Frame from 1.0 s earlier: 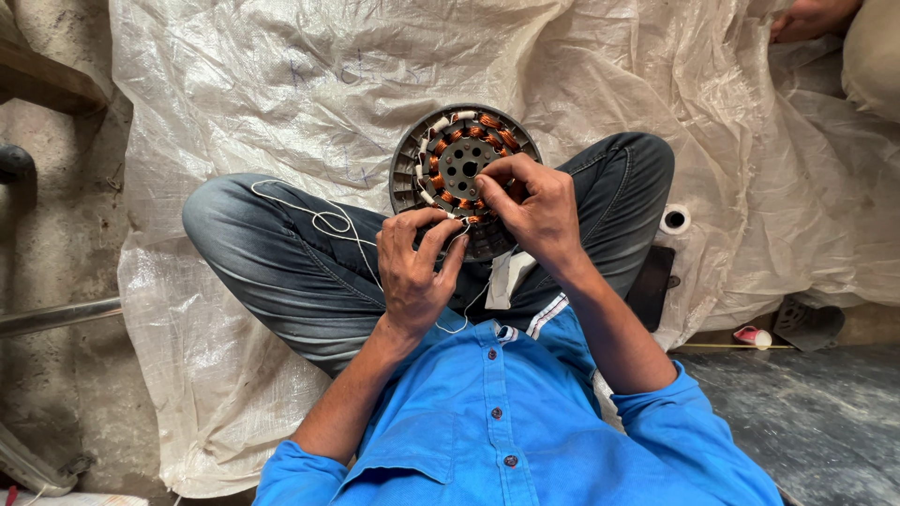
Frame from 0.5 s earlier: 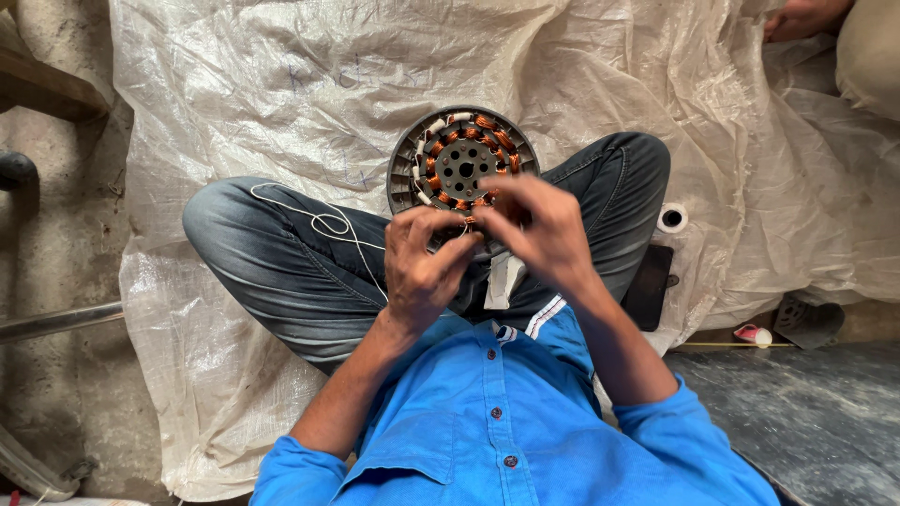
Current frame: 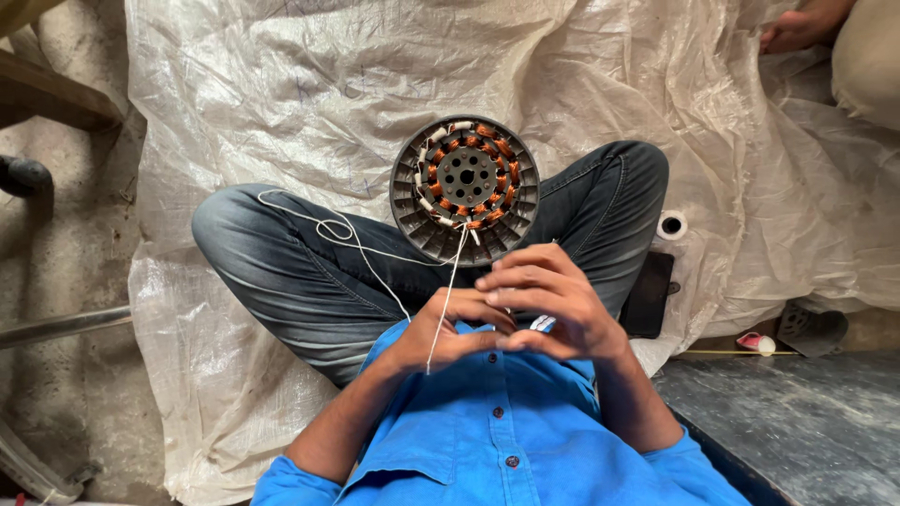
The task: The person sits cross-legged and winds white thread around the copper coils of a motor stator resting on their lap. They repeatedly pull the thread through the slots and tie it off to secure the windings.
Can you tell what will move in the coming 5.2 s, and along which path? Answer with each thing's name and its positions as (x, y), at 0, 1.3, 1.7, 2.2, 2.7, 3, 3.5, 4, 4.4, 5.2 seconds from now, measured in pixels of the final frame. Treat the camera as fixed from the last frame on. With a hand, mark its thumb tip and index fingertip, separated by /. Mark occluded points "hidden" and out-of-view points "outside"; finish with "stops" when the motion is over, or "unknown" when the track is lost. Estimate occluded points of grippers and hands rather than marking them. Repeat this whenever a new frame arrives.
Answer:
white thread: (447, 288) (556, 216) (490, 230) (536, 214) (499, 222) (459, 228) (447, 191) (440, 190) (448, 185) (513, 326)
left hand: (502, 340)/(509, 327) (437, 261)/(452, 264) (445, 265)/(459, 268) (438, 263)/(453, 268) (419, 196)/(439, 194) (412, 137)/(406, 133) (453, 230)/(450, 211) (453, 230)/(448, 216) (455, 232)/(459, 215) (456, 232)/(458, 214)
right hand: (496, 351)/(491, 303) (767, 184)/(766, 190) (510, 240)/(523, 220) (643, 184)/(663, 179) (472, 256)/(473, 249) (474, 256)/(477, 250) (465, 229)/(464, 220) (451, 192)/(456, 181) (451, 175)/(453, 162) (540, 295)/(547, 278)

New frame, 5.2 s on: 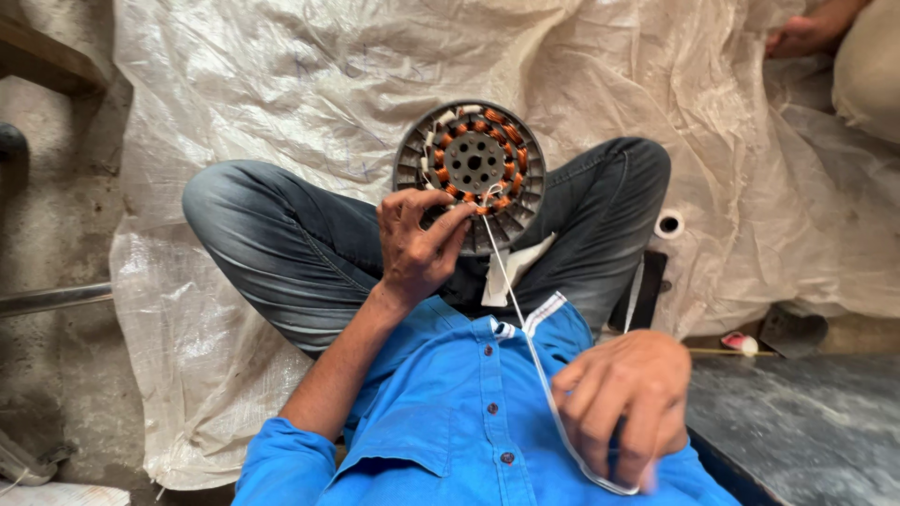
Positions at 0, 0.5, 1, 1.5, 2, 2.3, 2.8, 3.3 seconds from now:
white thread: (523, 323) (478, 241) (471, 258) (478, 252) (487, 253) (484, 251) (479, 253) (477, 260)
left hand: (467, 225)/(471, 207) (469, 226)/(471, 206) (469, 228)/(475, 211) (466, 225)/(475, 214) (463, 221)/(473, 208) (459, 216)/(469, 203) (479, 213)/(474, 202) (489, 210)/(484, 201)
right hand: (552, 293)/(560, 276) (475, 265)/(480, 254) (473, 332)/(477, 320) (473, 330)/(478, 321) (483, 326)/(488, 317) (496, 321)/(502, 317) (482, 324)/(483, 319) (473, 326)/(478, 320)

